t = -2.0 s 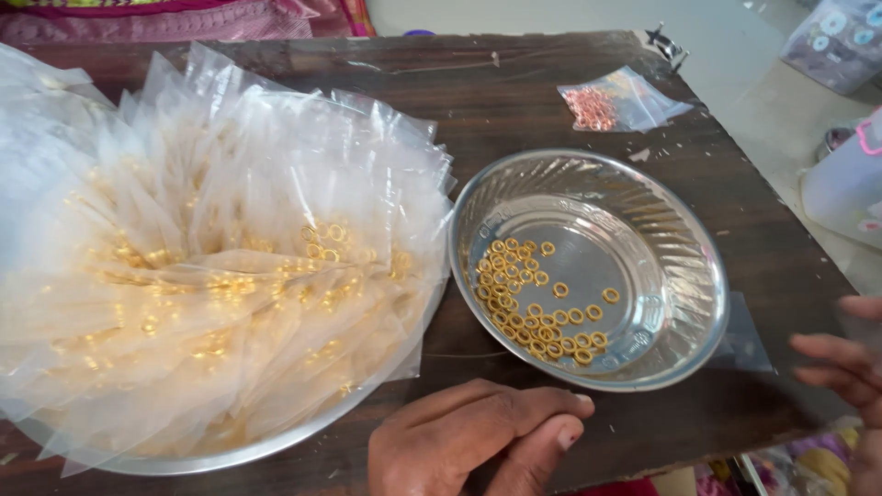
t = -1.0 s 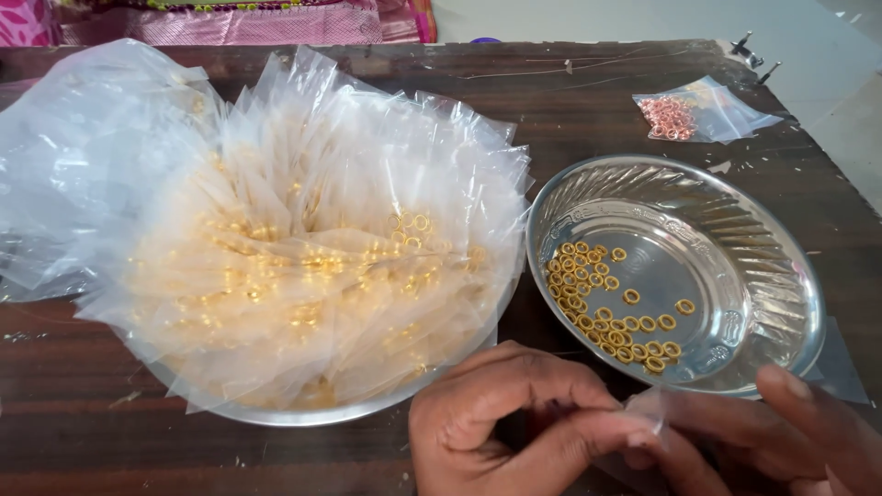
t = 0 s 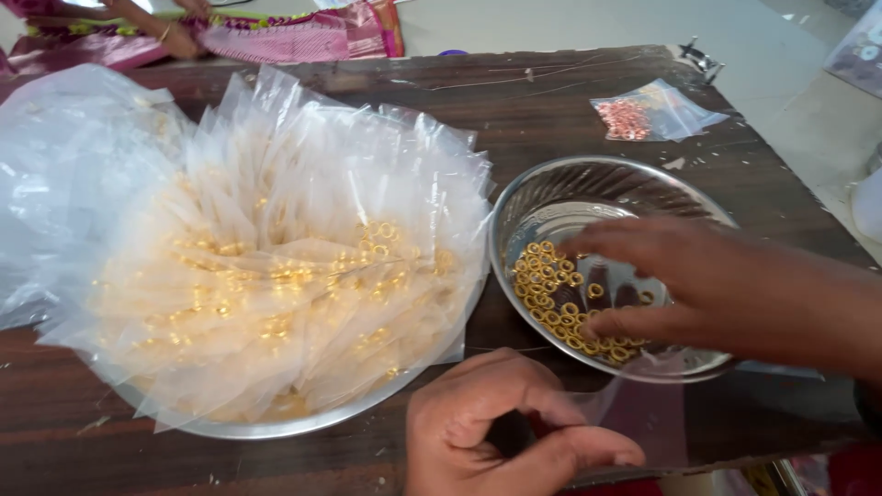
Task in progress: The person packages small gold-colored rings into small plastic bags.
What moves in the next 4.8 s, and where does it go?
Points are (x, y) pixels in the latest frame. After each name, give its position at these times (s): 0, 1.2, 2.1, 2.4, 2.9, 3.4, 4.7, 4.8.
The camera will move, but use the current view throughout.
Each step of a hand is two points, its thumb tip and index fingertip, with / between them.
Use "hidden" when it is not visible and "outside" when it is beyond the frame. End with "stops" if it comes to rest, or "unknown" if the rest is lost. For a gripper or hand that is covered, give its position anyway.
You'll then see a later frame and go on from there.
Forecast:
small clear plastic bag: (637, 411) (611, 403) (587, 398) (589, 395) (588, 401) (588, 401) (565, 406) (564, 406)
bunch of small gold rings: hidden (557, 309) (572, 321) (575, 283) (587, 263) (569, 272) (700, 354) (712, 362)
left hand: (610, 446)/(590, 430) (572, 397)/(589, 382) (567, 392)/(583, 377) (566, 384)/(585, 369) (569, 386)/(585, 369) (568, 386)/(584, 369) (544, 388)/(550, 378) (547, 394)/(549, 395)
right hand: (592, 329)/(570, 251) (565, 332)/(562, 320) (575, 355)/(551, 326) (583, 306)/(571, 290) (587, 238)/(556, 252) (574, 277)/(548, 264) (621, 353)/(610, 310) (617, 407)/(616, 345)

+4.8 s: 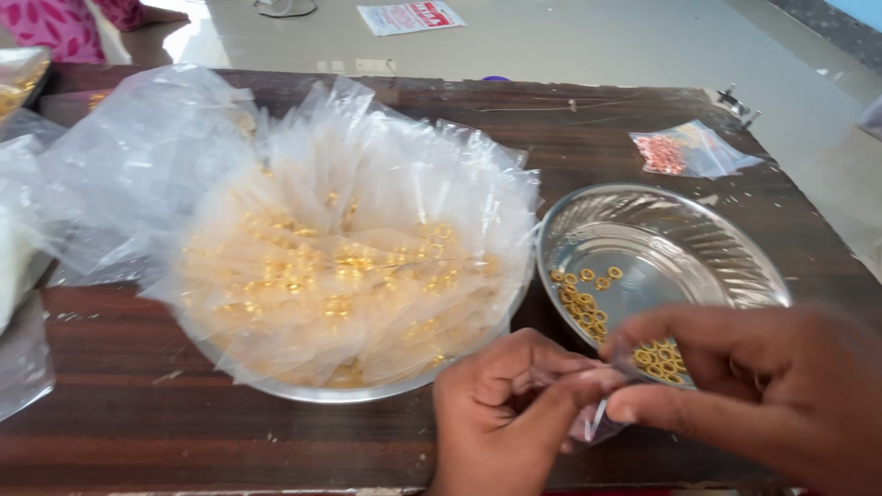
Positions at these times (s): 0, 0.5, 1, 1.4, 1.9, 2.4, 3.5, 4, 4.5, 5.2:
small clear plastic bag: (601, 397) (638, 340) (648, 364) (642, 336) (638, 336) (654, 347) (630, 351) (648, 331) (657, 335) (663, 335)
bunch of small gold rings: (744, 369) (730, 331) (718, 295) (708, 269) (774, 335) (674, 347) (636, 360) (642, 350) (657, 361) (660, 365)
left hand: (593, 378)/(594, 380) (603, 371)/(612, 344) (622, 376)/(627, 356) (607, 369)/(605, 349) (604, 363)/(600, 348) (609, 376)/(613, 358) (592, 368)/(602, 337) (588, 360)/(598, 345) (604, 370)/(609, 358) (606, 381)/(615, 368)
right hand: (649, 405)/(649, 349) (692, 351)/(683, 329) unknown

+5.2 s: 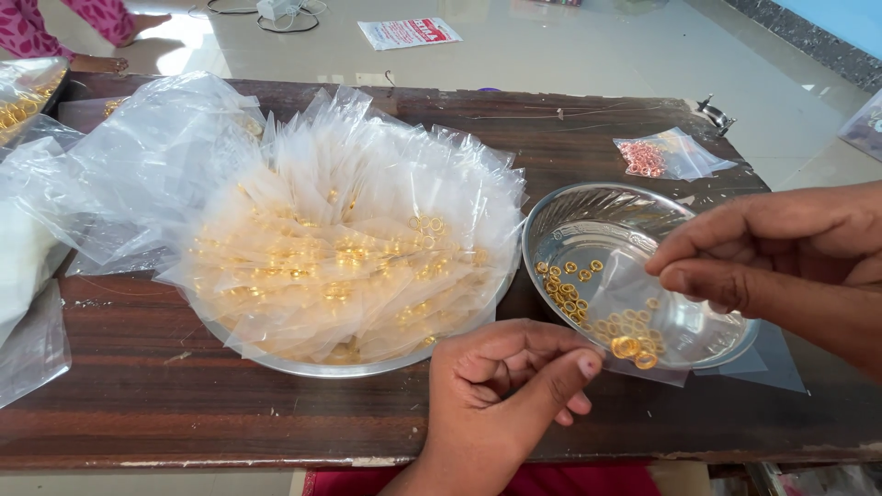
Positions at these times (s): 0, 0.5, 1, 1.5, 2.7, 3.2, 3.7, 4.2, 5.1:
small clear plastic bag: (637, 324) (642, 337) (576, 380) (446, 298) hidden hidden hidden hidden hidden
small clear plastic bag: hidden hidden hidden hidden hidden hidden (660, 364) (630, 367) (655, 413)
bunch of small gold rings: (634, 351) (639, 360) (573, 380) hidden hidden hidden hidden hidden hidden
left hand: (583, 363)/(591, 352) (461, 349)/(421, 262) (427, 315)/(397, 263) (417, 309)/(388, 259) (633, 363)/(617, 351) (626, 361)/(620, 354) (640, 381)/(638, 338) (639, 387)/(637, 329) (623, 392)/(624, 382)
right hand: (680, 277)/(675, 262) (700, 300)/(694, 281) (646, 359)/(635, 324) (436, 384)/(431, 332) (763, 349)/(773, 331) (721, 357)/(735, 324) (707, 368)/(718, 339) (648, 386)/(651, 350) (721, 403)/(705, 374)

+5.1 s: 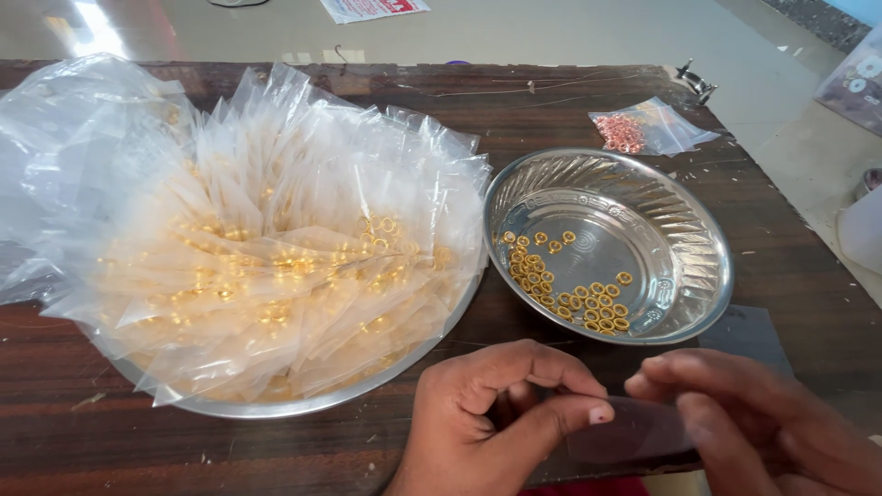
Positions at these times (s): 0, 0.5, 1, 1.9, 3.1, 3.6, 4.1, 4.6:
small clear plastic bag: (627, 430) (583, 412) (594, 450) (589, 450) (580, 400) (588, 394) (562, 410) (559, 384)
left hand: (590, 412)/(591, 399) (567, 383)/(568, 398) (590, 413)/(604, 385) (594, 402)/(598, 390) (584, 396)/(575, 337) (600, 421)/(598, 400) (568, 398)/(574, 391) (555, 383)/(557, 370)
right hand: (700, 413)/(682, 382) (633, 426)/(637, 359) (652, 408)/(666, 334) (619, 421)/(643, 314) (629, 419)/(659, 320) (621, 425)/(650, 325) (626, 416)/(642, 327) (662, 338)/(664, 301)

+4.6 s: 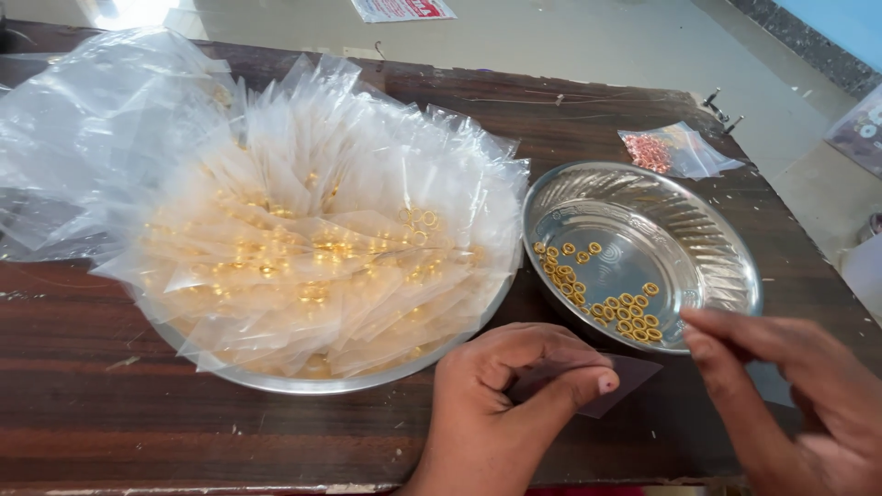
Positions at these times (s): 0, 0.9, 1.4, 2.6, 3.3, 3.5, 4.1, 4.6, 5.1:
small clear plastic bag: (606, 383) (625, 387) (624, 383) (618, 396) (627, 400) stops
bunch of small gold rings: hidden (551, 263) (572, 268) (614, 268) (611, 258) (600, 257) (604, 260) (603, 272) (591, 260)
left hand: (602, 382)/(604, 369) (612, 393)/(611, 377) (619, 398)/(613, 373) (596, 372)/(614, 357) (609, 386)/(619, 372) (608, 390)/(620, 374) stops
right hand: (705, 347)/(710, 310) (545, 284)/(545, 271) (563, 285)/(556, 284) (602, 250)/(580, 259) (601, 232)/(576, 255) (603, 250)/(576, 260) (598, 239)/(575, 254) (591, 249)/(568, 255) (592, 249)/(566, 251)

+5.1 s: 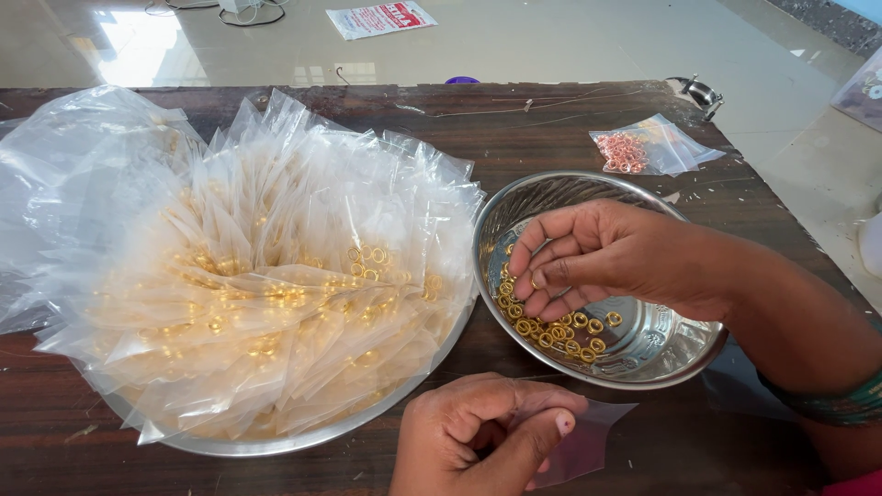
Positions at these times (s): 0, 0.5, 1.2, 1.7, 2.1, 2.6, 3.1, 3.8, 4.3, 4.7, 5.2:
small clear plastic bag: (580, 438) (578, 413) (566, 435) (570, 431) (575, 439) (564, 478) (570, 473) (578, 461) (579, 460) (569, 455) (602, 440)
bunch of small gold rings: (537, 284) (595, 309) (670, 342) hidden hidden hidden hidden hidden (603, 449) (578, 434) (604, 436)
left hand: (562, 425)/(574, 407) (539, 400)/(566, 373) (561, 422)/(544, 431) (553, 424)/(561, 403) (551, 427)/(558, 402) (574, 479)/(571, 455) (567, 472)/(571, 444) (573, 472)/(570, 425) (585, 483)/(577, 423) (585, 487)/(574, 415) (574, 474)/(568, 422)
right hand: (535, 273)/(514, 275) (538, 278)/(520, 280) (667, 370)/(650, 363) (719, 352)/(691, 335) (714, 401)/(680, 370) (615, 444)/(572, 422) (662, 487)/(614, 448) (636, 440)/(592, 423) (627, 449)/(584, 429) (624, 453)/(573, 424) (658, 418)/(594, 382)

